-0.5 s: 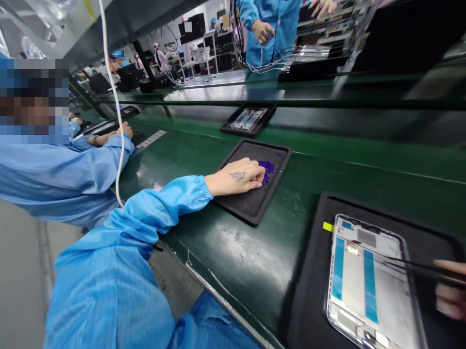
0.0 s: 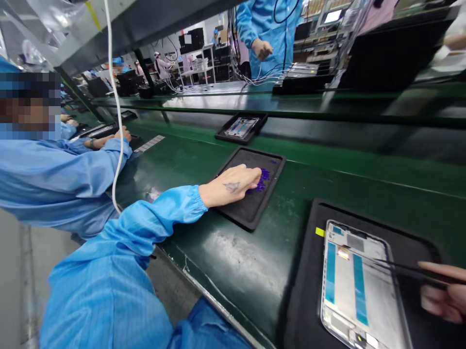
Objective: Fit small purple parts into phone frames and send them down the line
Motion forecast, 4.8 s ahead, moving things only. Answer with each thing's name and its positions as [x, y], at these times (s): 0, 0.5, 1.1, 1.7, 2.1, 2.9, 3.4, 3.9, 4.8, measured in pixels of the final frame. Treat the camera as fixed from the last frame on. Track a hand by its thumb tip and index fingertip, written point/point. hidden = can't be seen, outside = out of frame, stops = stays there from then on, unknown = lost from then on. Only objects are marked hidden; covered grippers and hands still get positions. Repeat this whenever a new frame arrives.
black tweezers: hidden outside [437, 239] [422, 228] [448, 227] [410, 230] [415, 228] [452, 237] [443, 235]
small purple part: hidden hidden hidden hidden hidden hidden [334, 226] [347, 231] [345, 230]
left hand: [251, 183]/[252, 187] [345, 214]/[349, 223] [334, 223]/[341, 229] [334, 227]/[355, 224] [333, 219]/[352, 227] [330, 228]/[339, 230] [324, 224]/[344, 228] [345, 230]/[351, 228] [352, 233]/[341, 226]

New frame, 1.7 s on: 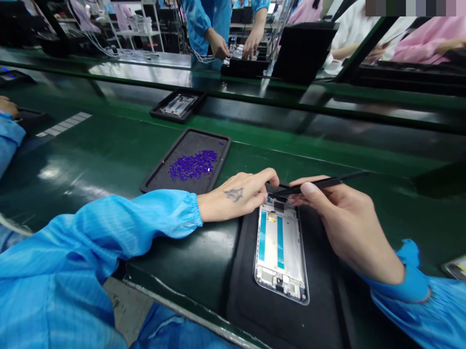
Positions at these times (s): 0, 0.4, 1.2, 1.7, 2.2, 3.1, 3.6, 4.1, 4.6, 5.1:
black tweezers: [317, 184] [330, 181] [310, 187] [313, 185] [331, 187] [327, 187] [328, 186] [324, 187] [327, 187] [329, 187]
left hand: [265, 193]/[279, 188] [265, 187]/[277, 191] [263, 195]/[269, 195] [259, 192]/[272, 193] [273, 194]/[277, 192] [277, 196]/[270, 192] [274, 194]/[273, 192] [273, 194]/[272, 191] [273, 193]/[273, 191] [277, 194]/[273, 192]
right hand: [299, 181]/[292, 183] [312, 175]/[302, 178] [292, 186]/[288, 185] [296, 183]/[292, 184] [307, 182]/[299, 184] [304, 181]/[297, 183] [305, 181]/[297, 182] [303, 180]/[296, 182] [305, 181]/[297, 184] [308, 181]/[300, 182]

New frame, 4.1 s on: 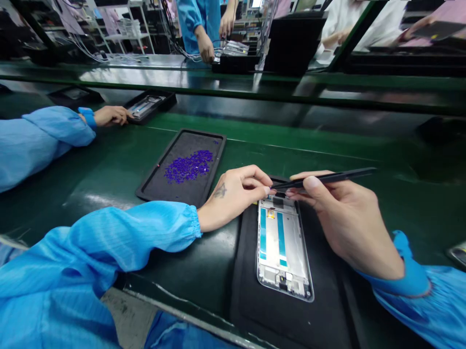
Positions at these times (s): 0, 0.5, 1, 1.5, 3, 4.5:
black tweezers: [323, 179] [325, 179] [327, 179] [330, 179] [310, 182] [310, 181]
silver phone frame with blue strips: [283, 246] [283, 246] [283, 246] [283, 246] [299, 246] [299, 246]
left hand: [271, 190]/[270, 186] [270, 189]/[270, 187] [275, 189]/[271, 187] [275, 189]/[272, 186] [296, 304]/[308, 287] [294, 302]/[307, 286]
right hand: [300, 173]/[294, 176] [302, 174]/[295, 177] [305, 174]/[297, 176] [306, 173]/[298, 176] [288, 184]/[283, 191] [289, 182]/[281, 191]

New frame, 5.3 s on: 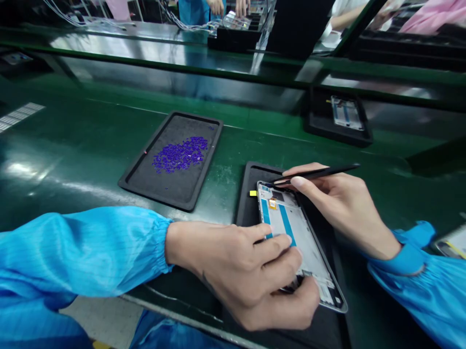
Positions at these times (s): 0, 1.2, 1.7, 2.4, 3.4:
black tweezers: [315, 174] [314, 172] [314, 174] [315, 172] [355, 172]
left hand: [292, 304]/[308, 280] [292, 303]/[310, 280] [304, 303]/[312, 278] [308, 289]/[313, 268] [284, 320]/[279, 294]
right hand: [292, 175]/[282, 185] [290, 175]/[281, 183] [290, 176]/[280, 185] [291, 175]/[281, 184] [332, 165]/[316, 164]

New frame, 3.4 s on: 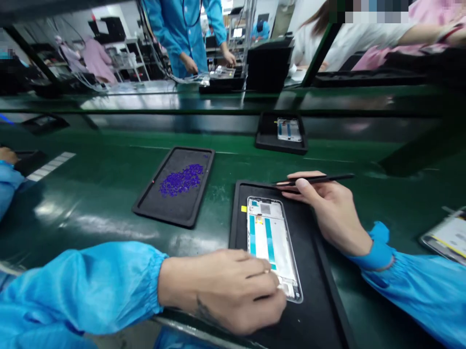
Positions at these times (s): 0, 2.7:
black tweezers: [315, 180] [461, 200]
silver phone frame with blue strips: [272, 246] [179, 123]
silver phone frame with blue strips: [288, 130] [282, 175]
black phone tray: [282, 134] [281, 189]
left hand: [275, 316]/[271, 295] [259, 211]/[250, 202]
right hand: [296, 177]/[289, 177] [407, 191]/[389, 187]

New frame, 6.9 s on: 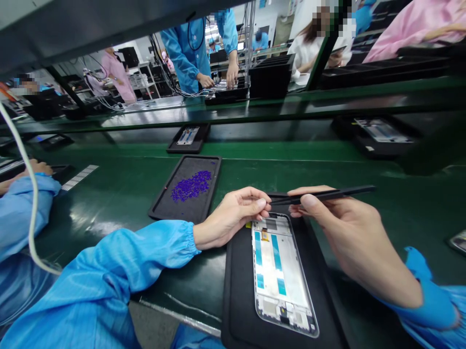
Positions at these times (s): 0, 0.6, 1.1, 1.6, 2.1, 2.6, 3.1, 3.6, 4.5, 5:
black tweezers: [323, 196] [328, 194] [316, 197] [311, 196] [312, 195] [307, 199] [307, 186] [291, 195] [292, 204] [293, 201]
silver phone frame with blue strips: [282, 271] [282, 271] [282, 271] [282, 271] [282, 271] [282, 271] [282, 271] [292, 276] [299, 277] [298, 277]
small purple part: [268, 204] [267, 204] [270, 213] [271, 216] [271, 217] [270, 222] hidden hidden hidden hidden
left hand: [274, 202]/[269, 201] [273, 197]/[268, 207] [282, 208]/[270, 215] [283, 216]/[272, 221] [280, 217]/[271, 225] [282, 220]/[272, 226] [287, 324]/[281, 291] [281, 339]/[295, 308] [281, 333]/[293, 306] [284, 333]/[300, 307]
right hand: [297, 193]/[289, 194] [299, 195]/[292, 199] [290, 199]/[285, 206] [287, 198]/[291, 214] [287, 200]/[284, 208] [285, 203]/[287, 214] [287, 186]/[287, 191] [274, 197]/[276, 202] [274, 207]/[274, 212] [274, 204]/[272, 211]

